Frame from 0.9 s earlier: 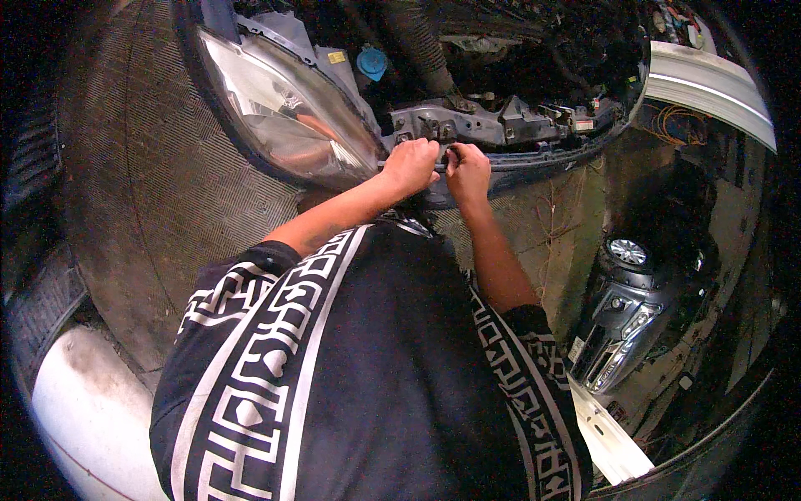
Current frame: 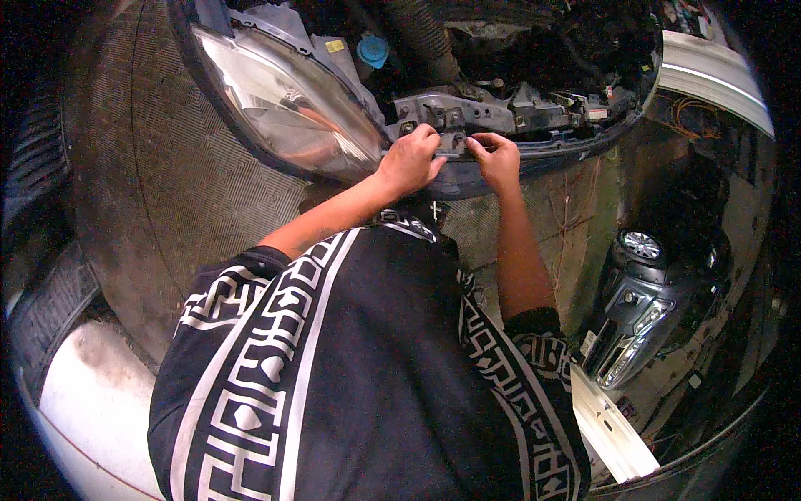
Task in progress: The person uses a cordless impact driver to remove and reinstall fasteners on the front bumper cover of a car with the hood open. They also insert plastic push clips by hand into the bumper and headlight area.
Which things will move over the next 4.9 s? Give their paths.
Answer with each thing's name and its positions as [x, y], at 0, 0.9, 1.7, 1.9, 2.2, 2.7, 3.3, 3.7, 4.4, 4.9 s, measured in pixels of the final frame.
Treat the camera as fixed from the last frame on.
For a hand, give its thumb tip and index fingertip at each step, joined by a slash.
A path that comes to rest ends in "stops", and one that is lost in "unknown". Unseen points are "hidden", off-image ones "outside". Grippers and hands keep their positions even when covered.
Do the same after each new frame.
small black plastic push clip: [468, 142] [451, 155] [451, 145] [452, 145] [464, 145] [456, 149] hidden hidden hidden hidden
left hand: [444, 160]/[435, 143] [451, 163]/[438, 162] [447, 162]/[439, 158] [448, 163]/[440, 156] [455, 156]/[439, 153] [453, 158]/[440, 156] [396, 121]/[382, 123] [403, 140]/[379, 139] [404, 135]/[388, 134] [486, 134]/[476, 114]
right hand: [467, 140]/[474, 138] [454, 153]/[467, 150] [462, 154]/[459, 145] [459, 150]/[459, 146] [463, 143]/[468, 136] [456, 145]/[469, 143] [475, 81]/[481, 76] [434, 86]/[442, 85] [515, 94]/[506, 88] [410, 113]/[413, 98]

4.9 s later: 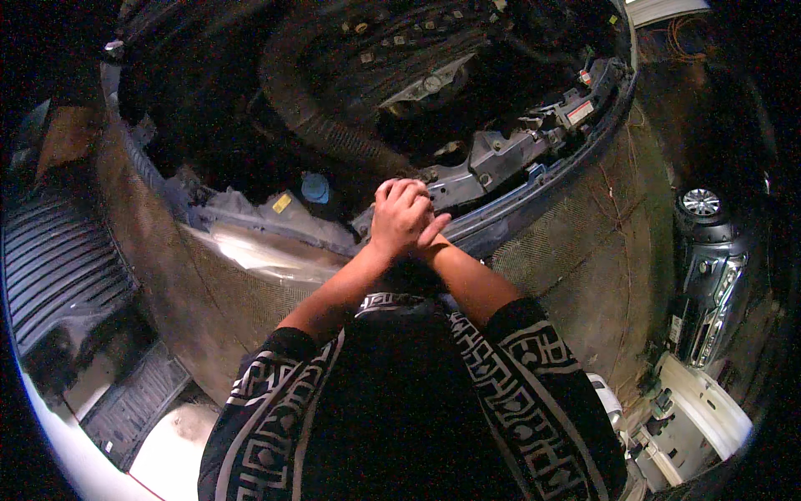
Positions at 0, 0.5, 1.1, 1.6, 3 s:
left hand: [445, 217]/[428, 202] [436, 216]/[422, 201] [465, 195]/[457, 188] [452, 198]/[439, 176] [551, 147]/[548, 120]
right hand: [381, 215]/[380, 199] [377, 207]/[376, 195] [511, 309]/[510, 311] [511, 321]/[507, 323] [542, 310]/[540, 309]

